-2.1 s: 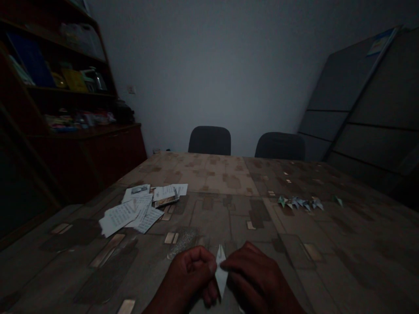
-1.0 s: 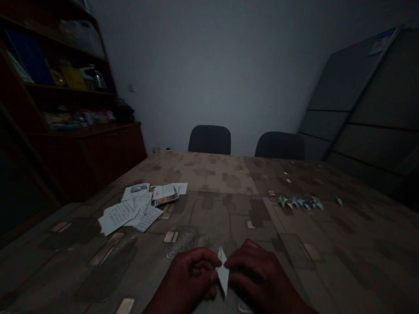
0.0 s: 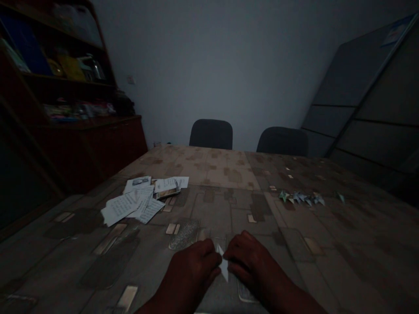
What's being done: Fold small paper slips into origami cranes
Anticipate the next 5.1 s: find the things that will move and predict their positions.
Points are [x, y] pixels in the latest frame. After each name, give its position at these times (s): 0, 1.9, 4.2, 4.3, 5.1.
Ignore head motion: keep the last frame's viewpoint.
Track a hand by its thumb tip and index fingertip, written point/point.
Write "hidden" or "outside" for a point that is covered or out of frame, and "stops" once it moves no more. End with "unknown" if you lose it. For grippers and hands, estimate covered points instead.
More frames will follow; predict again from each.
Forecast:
right hand: [228, 267]/[224, 264] [224, 255]/[225, 258] [228, 255]/[225, 253] [227, 254]/[225, 255] [222, 256]/[225, 265]

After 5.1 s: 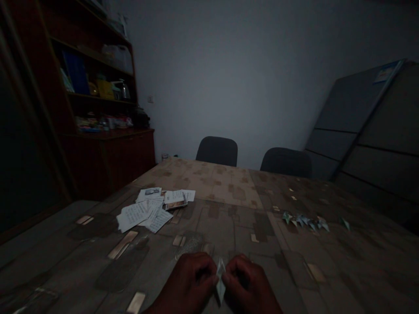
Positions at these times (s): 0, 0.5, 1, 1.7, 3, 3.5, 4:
partly folded white paper crane: [221, 282] [223, 273] [222, 264] [222, 274] [223, 275] [222, 271] [221, 271]
left hand: [215, 278]/[212, 287] [217, 269]/[215, 280] [218, 271]/[225, 276] [220, 268]/[215, 276] [227, 280]/[220, 291] [225, 281]/[217, 290] [219, 281]/[215, 293]
right hand: [225, 274]/[227, 284] [230, 270]/[230, 279] [230, 271]/[226, 276] [238, 272]/[226, 271] [230, 279]/[233, 287] [228, 282]/[229, 281] [226, 276]/[227, 264]

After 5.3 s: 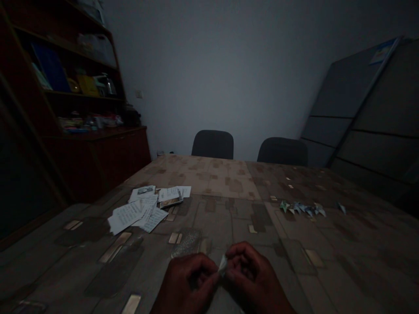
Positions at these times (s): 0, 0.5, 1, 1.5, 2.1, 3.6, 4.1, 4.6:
partly folded white paper crane: [223, 265] [222, 266] [220, 267] [222, 278] [222, 281] [221, 279] [219, 281] [218, 281]
left hand: [214, 273]/[215, 287] [216, 274]/[215, 288] [215, 262]/[218, 266] [217, 278]/[223, 268] [217, 279]/[224, 273] [224, 273]/[218, 267] [212, 269]/[218, 274] [211, 271]/[215, 276]
right hand: [225, 271]/[226, 260] [224, 274]/[226, 272] [226, 276]/[226, 273] [228, 277]/[226, 275] [226, 280]/[226, 277] [225, 278]/[226, 277] [226, 279]/[224, 278] [222, 283]/[222, 279]

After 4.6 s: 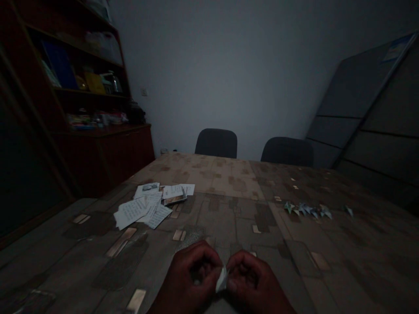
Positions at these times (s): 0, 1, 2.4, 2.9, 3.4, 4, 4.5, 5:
partly folded white paper crane: [222, 280] [222, 281] [220, 282] [226, 264] [226, 266] [227, 269] [222, 261] [226, 267]
left hand: [215, 270]/[219, 275] [219, 268]/[219, 277] [224, 263]/[216, 272] [225, 274]/[219, 266] [223, 274]/[221, 277] [224, 279]/[221, 278] [214, 264]/[217, 265] [216, 269]/[221, 273]
right hand: [227, 283]/[226, 278] [228, 283]/[227, 278] [228, 283]/[226, 279] [230, 271]/[232, 268] [235, 277]/[232, 275] [236, 277]/[232, 281] [233, 269]/[233, 280] [231, 267]/[231, 283]

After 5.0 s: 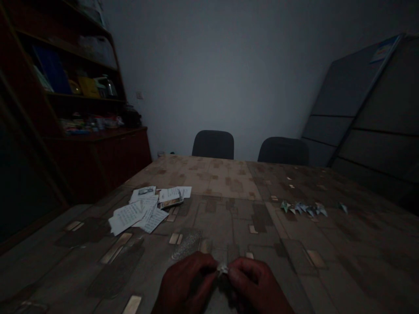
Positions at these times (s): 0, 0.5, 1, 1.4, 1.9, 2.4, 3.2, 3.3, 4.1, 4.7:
partly folded white paper crane: [223, 269] [224, 269] [223, 266] [222, 266] [224, 264] [225, 263] [222, 264] [223, 267] [223, 283] [221, 278]
left hand: [212, 271]/[217, 275] [214, 274]/[220, 273] [215, 273]/[220, 263] [217, 272]/[219, 258] [221, 274]/[220, 253] [222, 276]/[222, 252] [218, 266]/[216, 243] [219, 269]/[217, 245] [218, 277]/[222, 252] [216, 271]/[216, 250]
right hand: [227, 268]/[228, 285] [222, 278]/[227, 281] [221, 274]/[226, 283] [224, 275]/[225, 283] [228, 272]/[228, 281] [230, 272]/[231, 283] [238, 262]/[231, 265] [240, 263]/[231, 265] [229, 275]/[224, 280] [227, 286]/[218, 275]

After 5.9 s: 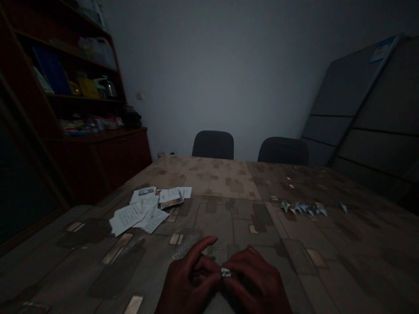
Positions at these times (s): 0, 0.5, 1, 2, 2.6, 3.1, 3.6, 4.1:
left hand: [217, 274]/[217, 241] [215, 276]/[220, 242] [212, 275]/[220, 241] [223, 283]/[220, 237] [220, 275]/[215, 237] [214, 282]/[218, 244] [217, 284]/[220, 245] [218, 284]/[220, 245]
right hand: [226, 277]/[221, 275] [227, 277]/[224, 268] [229, 283]/[223, 261] [240, 273]/[231, 273] [229, 303]/[218, 284] [227, 287]/[223, 283] [229, 281]/[227, 290] [230, 285]/[224, 289]

